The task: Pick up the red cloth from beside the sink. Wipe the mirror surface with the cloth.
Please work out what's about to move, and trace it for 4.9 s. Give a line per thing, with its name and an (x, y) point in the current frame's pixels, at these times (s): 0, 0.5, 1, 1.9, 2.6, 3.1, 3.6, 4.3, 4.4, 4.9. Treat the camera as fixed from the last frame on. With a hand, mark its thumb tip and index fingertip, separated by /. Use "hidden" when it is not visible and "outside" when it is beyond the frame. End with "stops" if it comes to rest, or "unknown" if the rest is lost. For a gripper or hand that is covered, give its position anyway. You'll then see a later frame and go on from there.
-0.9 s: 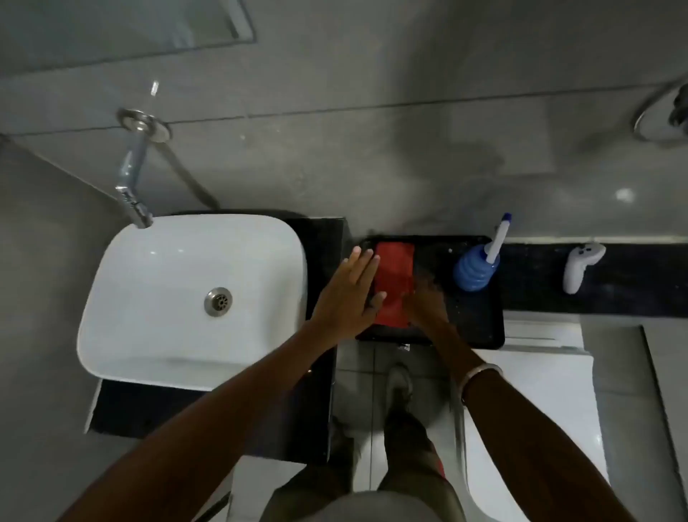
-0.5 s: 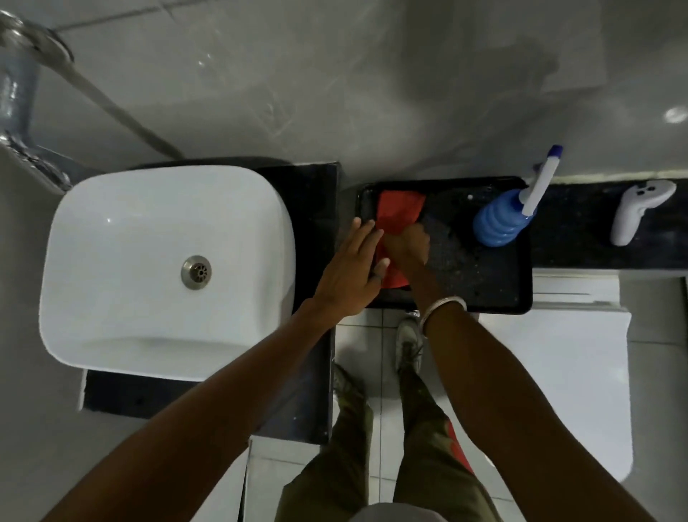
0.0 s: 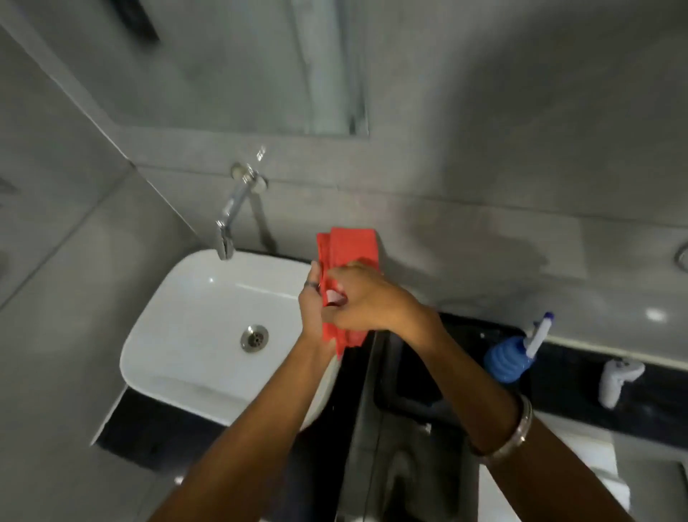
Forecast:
red cloth: (348, 282) outside hidden hidden (327, 128) hidden hidden outside outside (48, 4)

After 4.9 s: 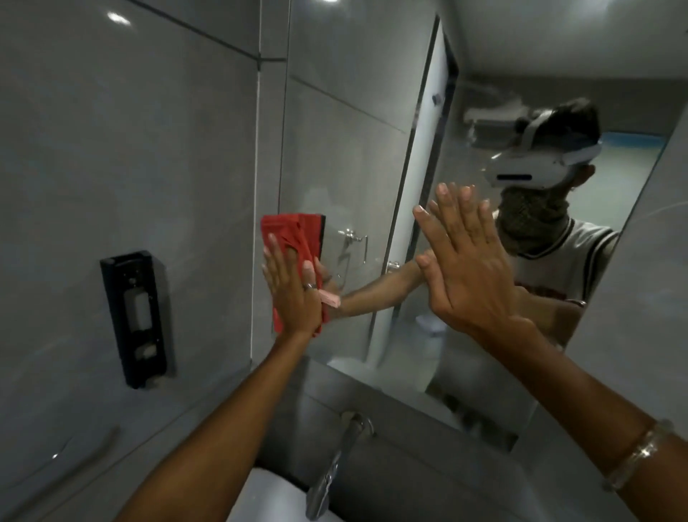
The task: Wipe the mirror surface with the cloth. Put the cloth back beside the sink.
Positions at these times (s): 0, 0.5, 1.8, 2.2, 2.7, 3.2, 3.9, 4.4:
red cloth: (292, 271) (301, 299) (515, 279) outside (517, 302) (449, 431) outside outside
left hand: (300, 257)/(272, 245) (309, 295)/(282, 276) (543, 308)/(552, 259) outside (526, 340)/(568, 311) (448, 455)/(488, 468) outside outside
right hand: (421, 252)/(425, 200) (484, 327)/(487, 279) (653, 265)/outside outside outside (661, 432)/(674, 368) outside outside

